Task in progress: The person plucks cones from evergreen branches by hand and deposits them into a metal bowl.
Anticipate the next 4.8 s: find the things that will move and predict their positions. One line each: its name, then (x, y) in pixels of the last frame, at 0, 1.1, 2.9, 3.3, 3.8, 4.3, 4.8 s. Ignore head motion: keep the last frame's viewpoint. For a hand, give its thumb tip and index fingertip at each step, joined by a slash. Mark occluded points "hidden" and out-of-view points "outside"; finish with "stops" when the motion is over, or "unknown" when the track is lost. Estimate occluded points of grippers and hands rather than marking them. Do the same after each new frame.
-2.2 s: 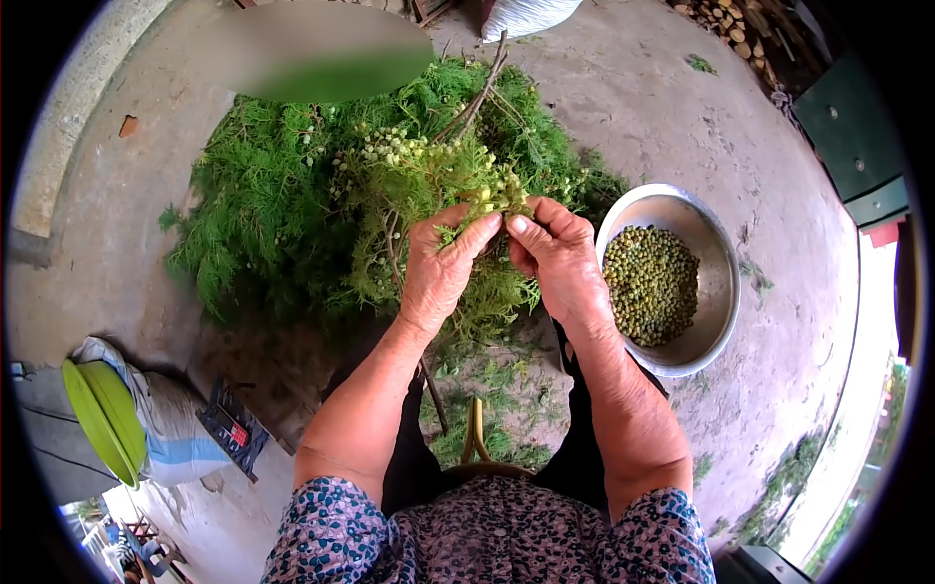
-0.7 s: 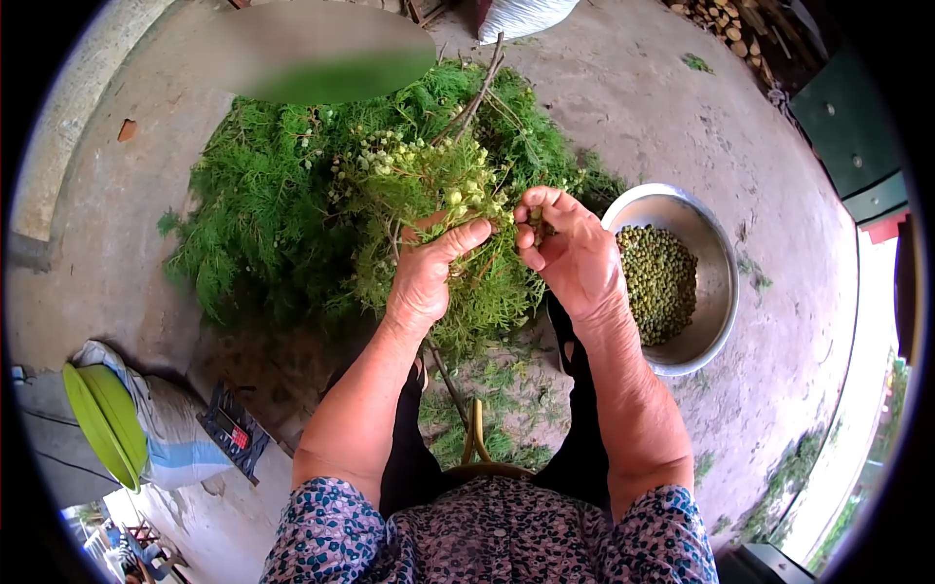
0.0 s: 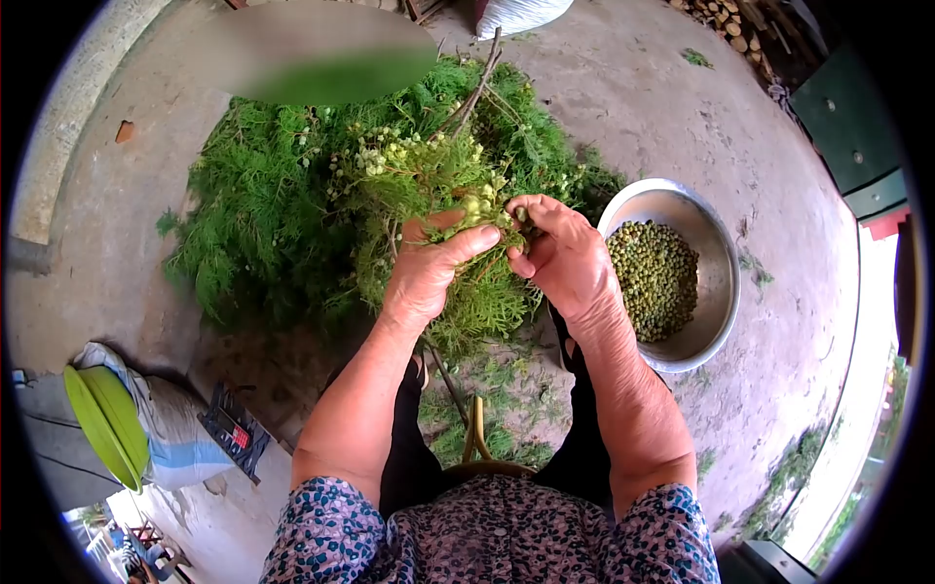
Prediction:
left hand: (489, 232)/(490, 218) (481, 245)/(485, 232) (461, 204)/(469, 203) (451, 210)/(460, 219) (502, 250)/(489, 243) (496, 233)/(489, 217) (503, 240)/(501, 218)
right hand: (538, 202)/(521, 209) (556, 199)/(542, 209) (684, 223)/(695, 235) (687, 210)/(676, 203) (530, 202)/(521, 208) (529, 197)/(521, 209) (550, 200)/(544, 215)

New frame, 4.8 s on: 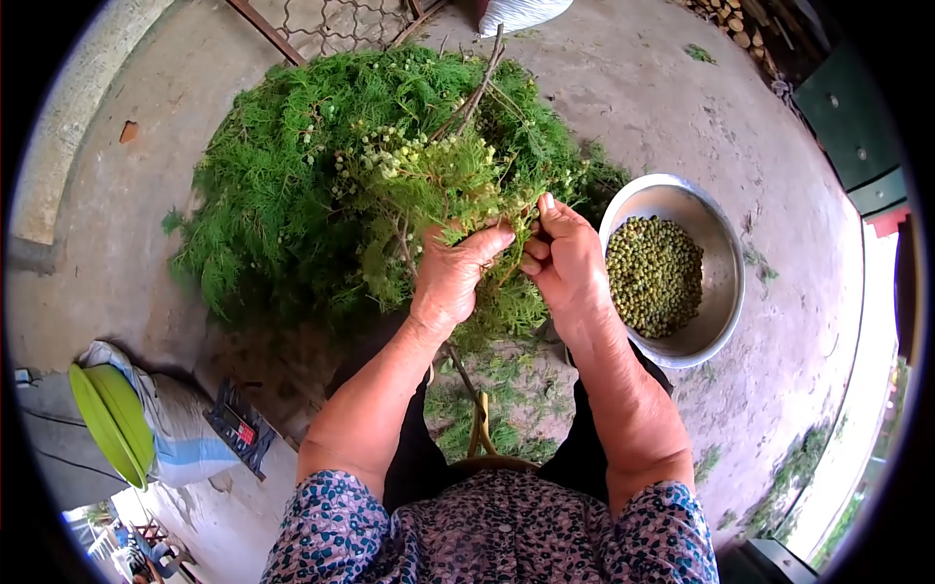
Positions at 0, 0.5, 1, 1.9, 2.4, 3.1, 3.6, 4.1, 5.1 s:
evergreen branch with green cones: (450, 223) (439, 226) (441, 226) (468, 296) (441, 290) (444, 287) (419, 284) (405, 275) (465, 238)
left hand: (506, 233)/(504, 211) (476, 215)/(470, 207) (478, 217)/(471, 207) (484, 217)/(485, 210) (427, 179)/(430, 175) (422, 183)/(426, 175) (385, 178)/(381, 175) (351, 210)/(347, 181) (471, 184)/(440, 168)
right hand: (553, 194)/(547, 209) (535, 196)/(531, 193) (540, 187)/(524, 203) (518, 195)/(511, 200) (635, 159)/(629, 162) (709, 260)/(723, 241) (728, 259)/(735, 263) (716, 257)/(722, 252) (622, 178)/(609, 179)

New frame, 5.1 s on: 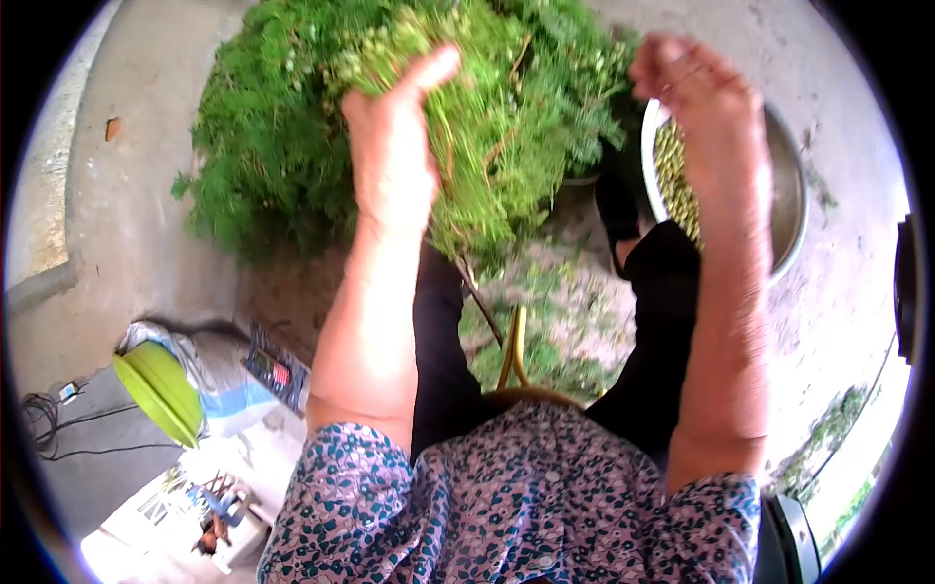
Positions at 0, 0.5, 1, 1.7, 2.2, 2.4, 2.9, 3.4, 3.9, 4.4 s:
evergreen branch with green cones: (460, 131) (457, 125) (487, 182) (461, 182) (461, 172) (468, 175) (477, 150) (434, 131) (430, 125) (443, 123)
left hand: (450, 58)/(417, 52) (497, 95)/(491, 68) (509, 112)/(508, 83) (391, 57)/(397, 46) (333, 62)/(336, 51) (358, 45)/(369, 40) (423, 73)/(417, 54) (503, 105)/(499, 89) (500, 103)/(496, 88) (504, 111)/(500, 99)
right hand: (668, 44)/(650, 46) (514, 81)/(522, 58) (560, 59)/(541, 68) (720, 109)/(715, 92) (499, 354)/(490, 345) (456, 314)/(452, 301) (465, 321)/(446, 305) (539, 60)/(529, 47) (530, 77)/(521, 69) (507, 88)/(502, 67)

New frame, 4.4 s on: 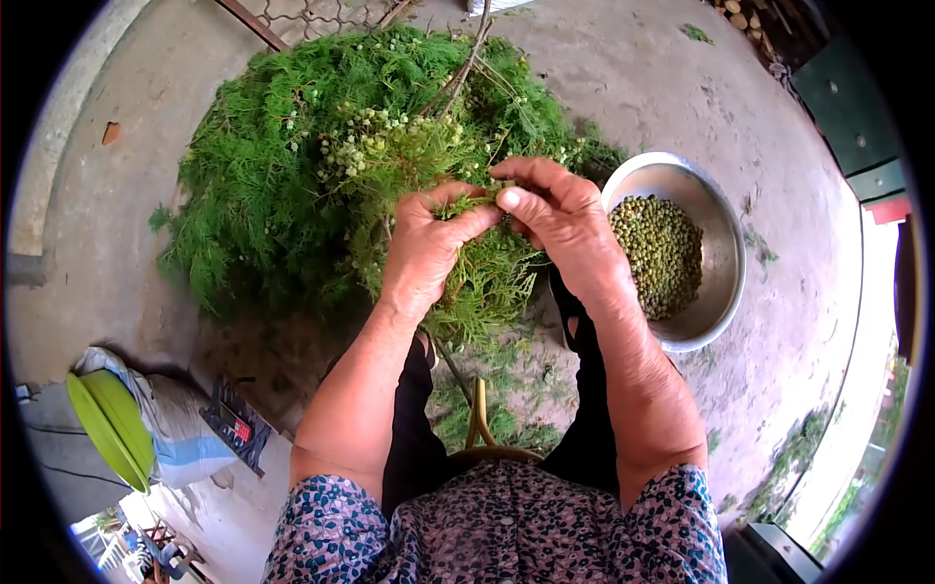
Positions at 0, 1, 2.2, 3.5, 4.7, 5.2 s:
evergreen branch with green cones: (443, 215) (448, 221) (448, 218) (445, 196) (457, 182) (470, 181)
left hand: (493, 209)/(490, 198) (514, 216)/(512, 209) (370, 159)/(384, 154) (424, 172)/(433, 168) (418, 158)/(425, 156) (421, 157)/(427, 150)
right hand: (501, 195)/(496, 174) (587, 168)/(560, 182) (518, 234)/(501, 217) (562, 197)/(540, 184) (578, 182)/(567, 194) (596, 184)/(588, 197)

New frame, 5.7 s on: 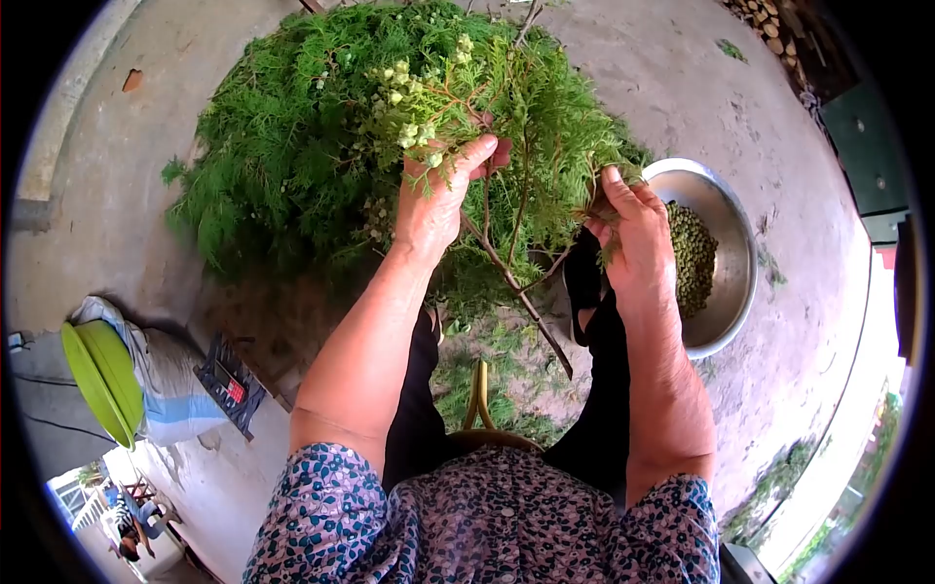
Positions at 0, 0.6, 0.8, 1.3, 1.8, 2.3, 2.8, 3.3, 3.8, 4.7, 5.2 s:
evergreen branch with green cones: (504, 153) (493, 159) (500, 165) (499, 178) (488, 176) (488, 190) (492, 176) (493, 175) (491, 172) (473, 180) (476, 180)
left hand: (491, 138)/(484, 118) (498, 146)/(494, 132) (485, 141)/(490, 133) (493, 145)/(505, 136) (495, 153)/(499, 151) (503, 167)/(503, 156) (514, 155)/(512, 145) (518, 163)/(515, 152) (525, 167)/(513, 128) (519, 157)/(518, 156) (535, 166)/(524, 150)
right hand: (612, 172)/(606, 180) (545, 208)/(530, 166) (567, 198)/(557, 162) (574, 199)/(558, 170) (575, 196)/(556, 167) (539, 205)/(533, 186) (552, 176)/(538, 164) (565, 155)/(575, 149) (549, 158)/(540, 152) (509, 179)/(524, 197) (552, 155)/(541, 163)

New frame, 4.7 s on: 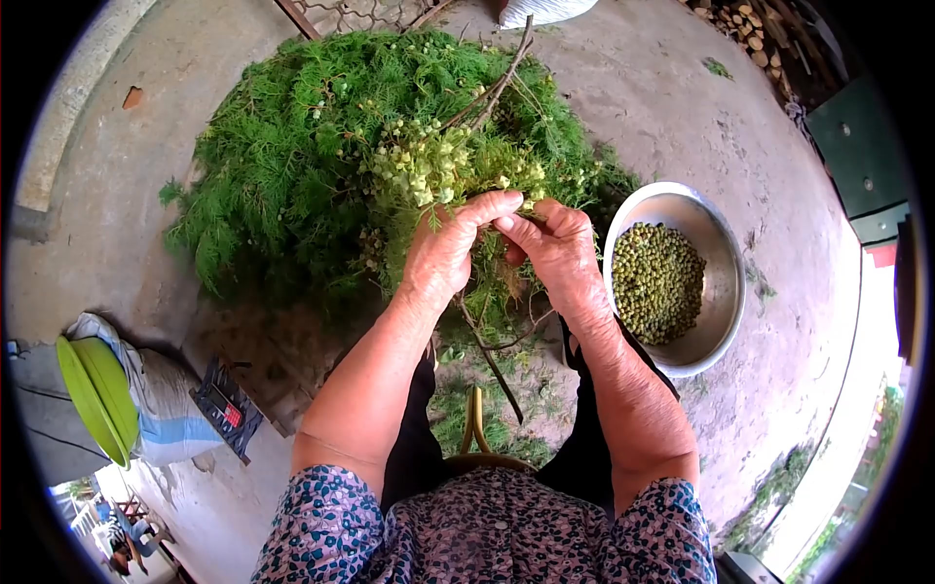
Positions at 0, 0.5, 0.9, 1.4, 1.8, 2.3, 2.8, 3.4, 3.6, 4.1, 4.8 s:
left hand: (512, 199)/(510, 196) (526, 207)/(516, 192) (521, 212)/(514, 206) (501, 186)/(497, 184) (511, 200)/(510, 203) (511, 204)/(509, 203) (525, 212)/(521, 196) (520, 215)/(521, 201) (524, 214)/(518, 196) (526, 206)/(514, 193) (530, 225)/(527, 204)
right hand: (501, 218)/(516, 234) (542, 196)/(531, 202) (543, 198)/(532, 207) (540, 194)/(531, 194) (530, 204)/(527, 214) (549, 193)/(538, 195) (550, 197)/(540, 205) (536, 214)/(528, 196) (537, 209)/(530, 195) (557, 192)/(544, 190) (557, 194)/(545, 211)

